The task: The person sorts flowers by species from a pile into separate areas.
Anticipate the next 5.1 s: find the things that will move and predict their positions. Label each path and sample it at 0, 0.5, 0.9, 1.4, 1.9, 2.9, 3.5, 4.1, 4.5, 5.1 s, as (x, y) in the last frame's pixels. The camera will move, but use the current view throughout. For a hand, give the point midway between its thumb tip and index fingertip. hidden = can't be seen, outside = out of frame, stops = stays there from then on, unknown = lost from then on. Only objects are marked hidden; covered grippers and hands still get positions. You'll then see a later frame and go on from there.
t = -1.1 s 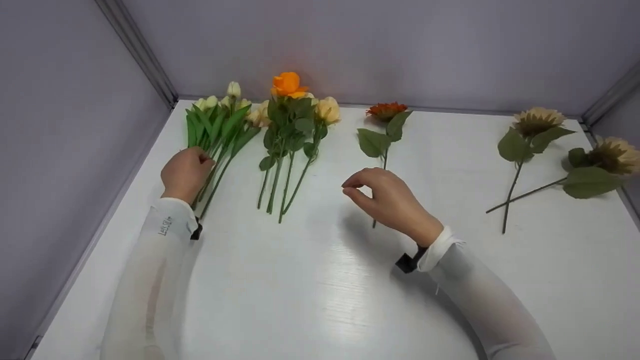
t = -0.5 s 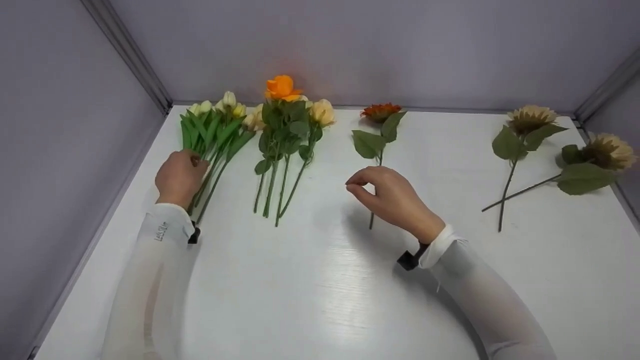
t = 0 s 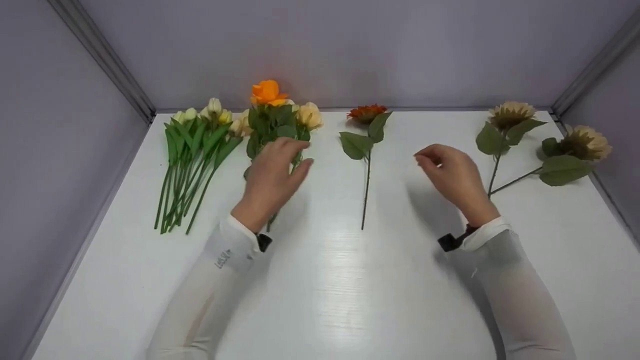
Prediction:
cream sunflower: (499, 150) (499, 150) (497, 153) (498, 150) (477, 116) (419, 130) (406, 143) (397, 151) stops
left hand: (312, 154) (408, 195) (410, 210) (407, 208) (404, 199) (396, 209) (378, 187) (375, 184) (391, 198) (402, 216)
right hand: (415, 158) (489, 172) (490, 183) (493, 182) (464, 154) (411, 155) (400, 157) (398, 165) (451, 158) (513, 175)

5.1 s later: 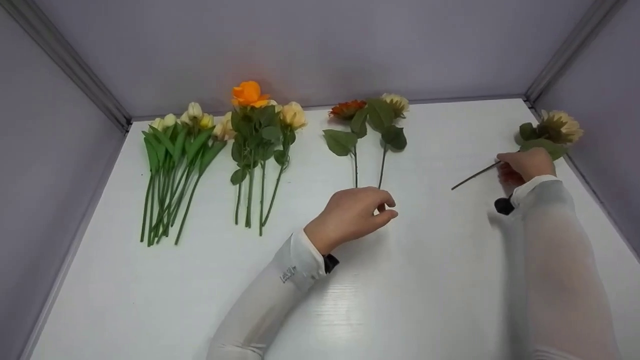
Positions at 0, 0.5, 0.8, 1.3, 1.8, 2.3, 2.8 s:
cream sunflower: (524, 149) (526, 146) (512, 116) (407, 116) (391, 129) (379, 134) (374, 138)
left hand: (394, 210) (391, 208) (388, 201) (379, 180) (376, 182) (369, 181) (368, 178)
right hand: (495, 162) (497, 155) (484, 136) (400, 142) (380, 157) (403, 145) (432, 133)

